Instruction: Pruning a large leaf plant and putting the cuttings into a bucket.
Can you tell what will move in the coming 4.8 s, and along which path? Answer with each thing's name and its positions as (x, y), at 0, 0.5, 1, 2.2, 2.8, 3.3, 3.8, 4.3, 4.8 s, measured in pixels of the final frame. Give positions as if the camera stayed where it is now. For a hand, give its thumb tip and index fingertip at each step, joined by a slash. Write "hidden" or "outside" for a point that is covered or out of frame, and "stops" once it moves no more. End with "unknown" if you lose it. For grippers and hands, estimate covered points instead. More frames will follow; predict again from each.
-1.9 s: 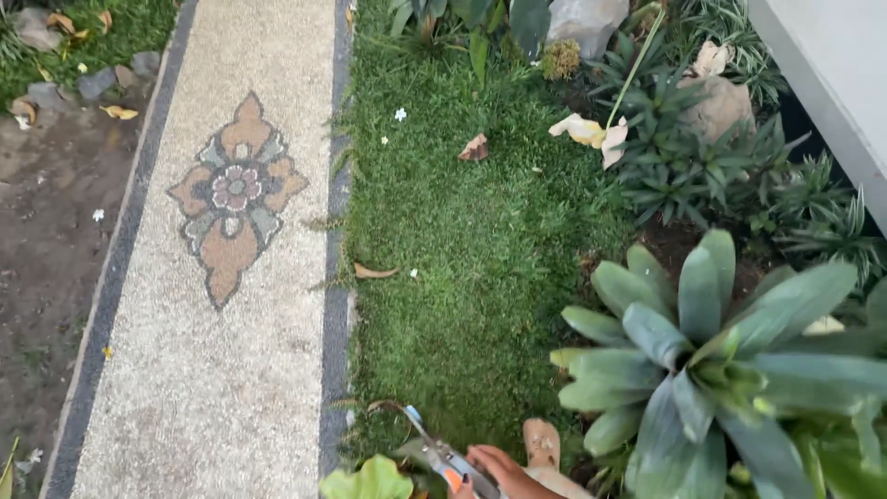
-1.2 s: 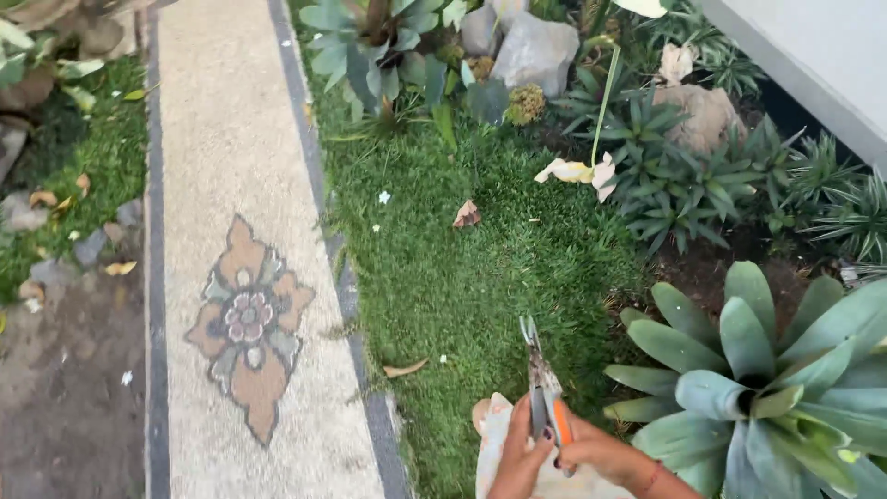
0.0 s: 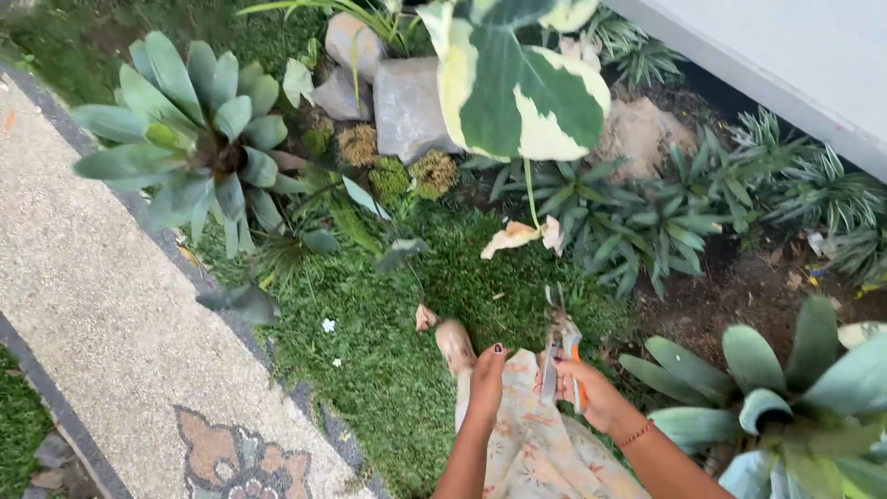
orange and grey pruning shears: (561, 347) (542, 277) (576, 260) (536, 222) (510, 206) (506, 215) (505, 284) (526, 276) (511, 291)
wilted pale leaf with green stalk: (524, 234) (524, 234) (524, 234) (408, 270) (382, 287) (367, 292) (388, 248) (448, 245) (503, 217)
left hand: (500, 353)/(505, 348) (512, 270)/(510, 267) (539, 204)/(539, 208) (487, 186)/(493, 196) (488, 190)/(493, 197) (464, 200)/(470, 207) (465, 219)/(462, 216) (475, 228)/(469, 213) (449, 231)/(452, 222)
right hand: (559, 363)/(542, 361) (538, 286)/(524, 283) (576, 257)/(560, 258) (534, 231)/(527, 235) (504, 216)/(509, 217) (505, 225)/(509, 228) (501, 292)/(497, 293) (520, 283)/(512, 281) (507, 299)/(499, 298)

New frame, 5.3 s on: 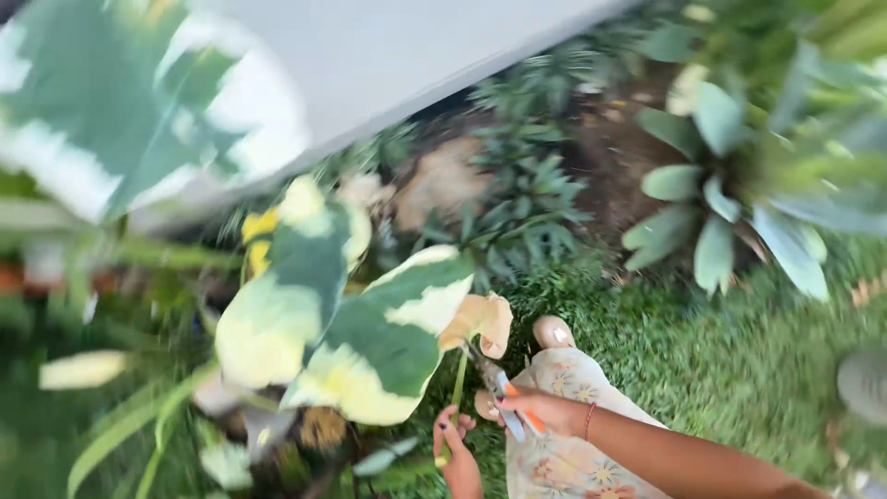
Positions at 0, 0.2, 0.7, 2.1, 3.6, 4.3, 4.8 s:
orange and grey pruning shears: (500, 391) (527, 399) (649, 426) outside outside outside outside
wilted pale leaf with green stalk: (477, 323) (506, 326) (580, 368) outside outside outside outside
grey plastic basket of leaf cuttings: (866, 384) (866, 384) (866, 384) (866, 384) (866, 384) (866, 384) outside
left hand: (448, 422)/(459, 408) (463, 404)/(464, 396) (578, 400)/(576, 378) outside outside outside outside
right hand: (505, 398)/(499, 403) (527, 409)/(513, 406) (654, 443)/(622, 437) outside outside outside outside

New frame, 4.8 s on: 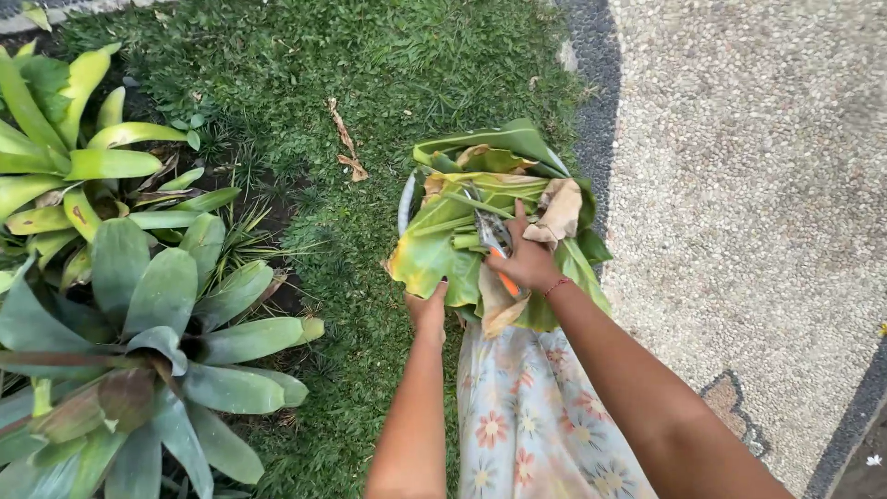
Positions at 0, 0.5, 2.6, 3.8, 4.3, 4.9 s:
orange and grey pruning shears: (495, 244) (463, 241) outside hidden hidden hidden
grey plastic basket of leaf cuttings: (496, 222) (490, 238) outside hidden hidden hidden
left hand: (444, 281)/(417, 277) (446, 298)/(445, 290) unknown
right hand: (489, 264)/(504, 221) (472, 273)/(499, 219) outside unknown

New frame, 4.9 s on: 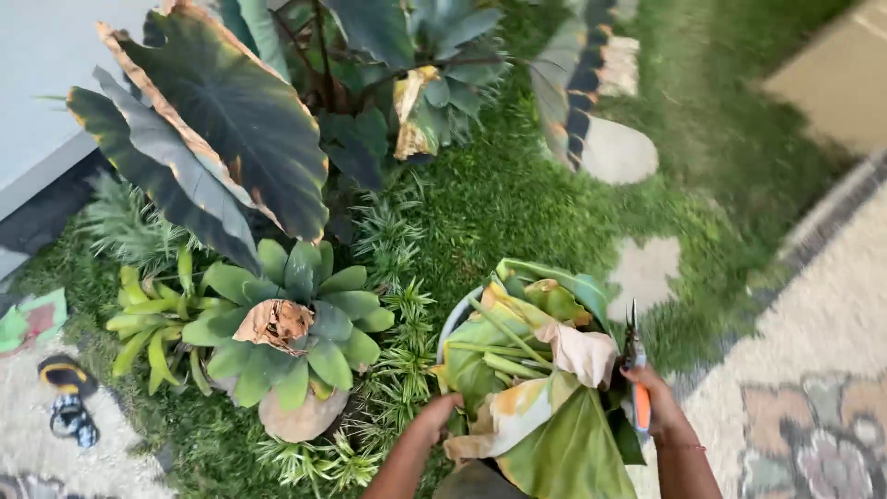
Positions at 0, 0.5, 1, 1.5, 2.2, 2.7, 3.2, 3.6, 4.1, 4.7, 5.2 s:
orange and grey pruning shears: (635, 369) (618, 269) (615, 259) (583, 238) (358, 340) (349, 324) (357, 324) (413, 326) (446, 320) (425, 272) (415, 260)
grey plastic basket of leaf cuttings: (529, 367) (528, 265) (465, 249) (357, 244) stops
dried brown leaf with thin stem: (276, 324) (276, 324) (276, 324) (276, 324) (276, 324) (270, 367) (300, 367) (376, 368) (381, 377) (411, 352) (393, 386)
left hand: (464, 401)/(472, 401) (513, 369)/(516, 368) (506, 339)/(509, 342) (477, 325)/(455, 334) (336, 355)/(323, 362) (304, 322)/(289, 323) (339, 325)/(343, 323) (385, 330)/(387, 325) (414, 367)/(413, 362) (448, 339)/(446, 341) (417, 389)/(417, 385)
right hand: (624, 370)/(617, 361) (611, 278)/(608, 272) (605, 266)/(606, 260) (571, 249)/(582, 235) (354, 346)/(354, 348) (345, 317)/(348, 333) (352, 312)/(354, 322) (413, 327)/(413, 333) (441, 327)/(442, 317) (435, 268)/(415, 286) (425, 252)/(409, 278)

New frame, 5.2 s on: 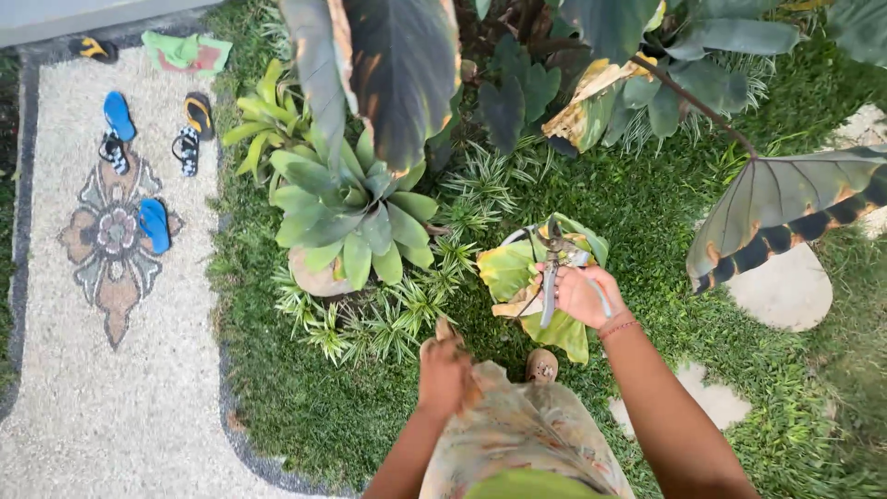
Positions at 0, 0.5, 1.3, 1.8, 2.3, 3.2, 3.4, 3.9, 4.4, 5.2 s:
orange and grey pruning shears: (559, 263) (543, 318) (630, 300) (561, 336) (562, 317) (602, 353) (589, 365) (553, 318) (538, 307) (543, 338)
dried brown leaf with thin stem: (457, 371) (456, 288) (506, 329) (501, 324) (509, 331) (536, 228) (514, 254) (525, 251) (517, 259) (499, 269)
left hand: (467, 369)/(469, 364) (504, 313)/(501, 266) (509, 301)/(513, 299) (500, 285)/(499, 282) (506, 286)/(504, 289) (501, 244)/(503, 239) (501, 269)/(499, 264) (504, 283)/(502, 283) (499, 294)/(496, 289) (485, 289)/(477, 286)
right hand: (580, 270)/(534, 270) (583, 346)/(522, 321) (638, 312)/(615, 287) (566, 368)/(543, 330) (558, 338)/(552, 328) (596, 364)/(586, 341) (584, 378)/(575, 354) (546, 321)/(543, 319) (535, 313)/(533, 316) (538, 342)/(532, 342)

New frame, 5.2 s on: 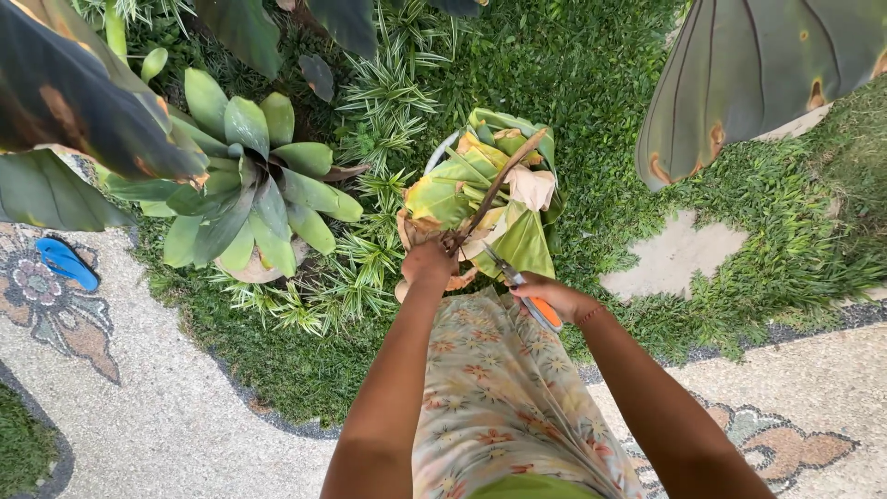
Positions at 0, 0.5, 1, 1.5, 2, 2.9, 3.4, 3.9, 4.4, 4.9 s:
orange and grey pruning shears: (518, 284) (519, 246) (518, 251) (523, 303) (508, 295) (444, 220) (614, 183) outside outside outside
dried brown leaf with thin stem: (427, 243) (455, 195) (437, 199) (432, 185) (354, 142) stops
left hand: (447, 252)/(439, 251) (486, 215)/(481, 211) (476, 216)/(476, 215) (473, 239)/(457, 207) (453, 298)/(421, 272) (398, 242)/(376, 220) (528, 195)/(506, 165) outside outside outside
right hand: (513, 292)/(509, 292) (510, 246)/(520, 247) (509, 235)/(511, 249) (525, 296)/(508, 302) (531, 274)/(487, 296) (452, 204)/(435, 227) (636, 151)/(589, 177) outside outside outside

